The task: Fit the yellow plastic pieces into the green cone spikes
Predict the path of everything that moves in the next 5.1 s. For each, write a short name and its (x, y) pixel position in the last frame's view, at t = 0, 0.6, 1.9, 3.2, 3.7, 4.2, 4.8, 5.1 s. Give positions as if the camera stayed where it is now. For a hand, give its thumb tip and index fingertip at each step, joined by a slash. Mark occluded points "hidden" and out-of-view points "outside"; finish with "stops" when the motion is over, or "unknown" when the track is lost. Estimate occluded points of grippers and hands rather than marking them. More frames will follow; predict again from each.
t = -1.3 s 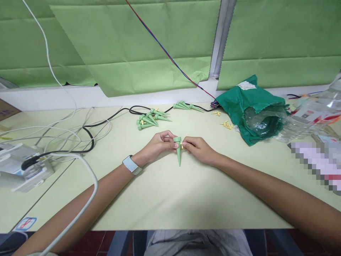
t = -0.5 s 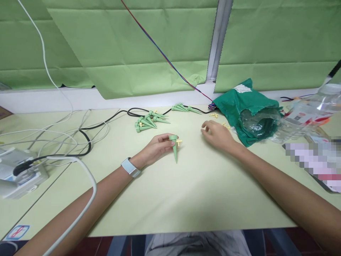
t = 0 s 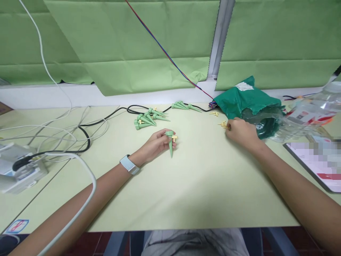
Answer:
green cone spike: (170, 142) (174, 147) (178, 153) stops
yellow plastic T-shaped valve: (174, 138) (179, 142) (184, 149) stops
small yellow plastic pin: (226, 125) (191, 144) (189, 149) stops
left hand: (174, 139)/(175, 135) (181, 146)/(180, 142) (185, 152)/(185, 149) (186, 151)/(187, 148) (187, 152)/(187, 147) (186, 151)/(189, 140) stops
right hand: (230, 130)/(229, 129) (194, 146)/(192, 145) (188, 151)/(187, 151) (189, 151)/(187, 151) (188, 150)/(188, 152) (188, 150)/(188, 153) stops

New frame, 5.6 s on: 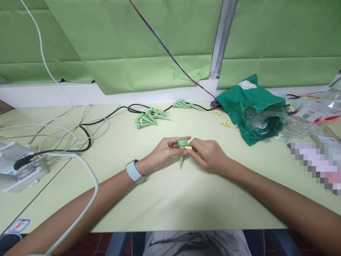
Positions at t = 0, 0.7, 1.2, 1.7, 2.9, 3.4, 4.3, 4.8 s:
green cone spike: (182, 152) (182, 152) (185, 147) (186, 147) (144, 116) (143, 110) (143, 114) hidden
left hand: (189, 152)/(192, 137) (188, 152)/(191, 137) (188, 148)/(190, 136) (187, 148)/(185, 146) (151, 118)/(141, 107) (145, 113)/(139, 106) (146, 113)/(142, 110) (138, 112)/(138, 109)
right hand: (190, 150)/(194, 155) (189, 146)/(194, 157) (191, 141)/(192, 148) (189, 146)/(192, 147) (190, 145)/(190, 141) (191, 146)/(189, 144) (193, 136)/(191, 135) (200, 112)/(198, 107)

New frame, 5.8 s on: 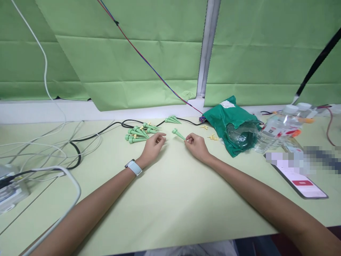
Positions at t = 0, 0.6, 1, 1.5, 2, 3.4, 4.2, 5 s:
green cone spike: (179, 134) (173, 136) (168, 144) (167, 144) (169, 144) (173, 150) stops
yellow plastic T-shaped valve: (205, 127) (205, 127) (204, 127) (205, 128) (174, 142) (176, 146) stops
left hand: (165, 137)/(166, 136) (167, 136)/(167, 133) (165, 135)/(169, 134) (166, 135)/(169, 135) (169, 136)/(172, 136) (173, 146)/(175, 140) stops
right hand: (187, 141)/(187, 141) (186, 141)/(188, 139) (206, 129)/(205, 127) (207, 129)/(205, 128) (178, 141)/(178, 141) (180, 146)/(178, 147) (177, 144)/(179, 142) (176, 147)/(179, 145)

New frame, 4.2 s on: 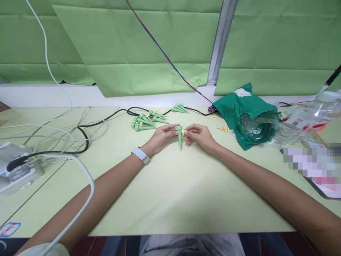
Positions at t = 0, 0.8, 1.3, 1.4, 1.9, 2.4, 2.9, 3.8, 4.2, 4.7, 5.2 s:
small yellow plastic pin: hidden hidden hidden hidden hidden (218, 126) (200, 129) (186, 132) stops
right hand: (185, 132)/(187, 131) (183, 135)/(186, 134) (183, 136)/(186, 135) (183, 136)/(186, 135) (198, 130)/(199, 131) (222, 128)/(220, 128) (203, 129)/(201, 130) (188, 134)/(186, 131) (187, 131)/(187, 127) (189, 130)/(189, 136) (191, 128)/(189, 134)

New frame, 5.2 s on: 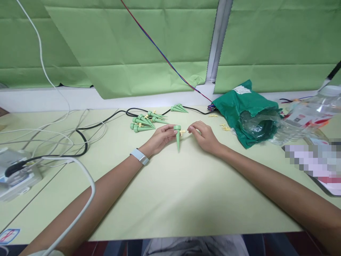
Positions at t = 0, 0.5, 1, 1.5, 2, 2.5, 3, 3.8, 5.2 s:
right hand: (190, 128)/(188, 134) (191, 124)/(186, 126) (185, 135)/(183, 134) (183, 134)/(185, 132) (184, 134)/(184, 136) (184, 136)/(184, 139) (183, 136)/(183, 137) (182, 133)/(182, 140) (180, 132)/(184, 138)

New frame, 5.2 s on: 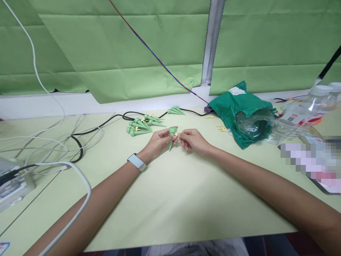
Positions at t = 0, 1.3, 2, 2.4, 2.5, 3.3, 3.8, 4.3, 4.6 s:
green cone spike: (172, 137) (179, 140) (145, 127) (144, 126) (145, 126) hidden hidden hidden hidden
green cone spike: hidden hidden (180, 111) (180, 111) (180, 111) (179, 113) (186, 128) (181, 145) (180, 141)
left hand: (177, 137)/(179, 129) (177, 137)/(177, 131) (147, 124)/(145, 124) (148, 125)/(145, 120) (148, 125)/(146, 120) (166, 138)/(171, 133) (165, 137)/(170, 135) (181, 145)/(183, 140) (176, 142)/(178, 134)
right hand: (177, 134)/(181, 141) (180, 136)/(182, 136) (183, 138)/(180, 134) (183, 139)/(180, 136) (183, 139)/(180, 136) (186, 119)/(184, 120) (197, 134)/(195, 136) (194, 149)/(189, 148) (192, 147)/(189, 146)

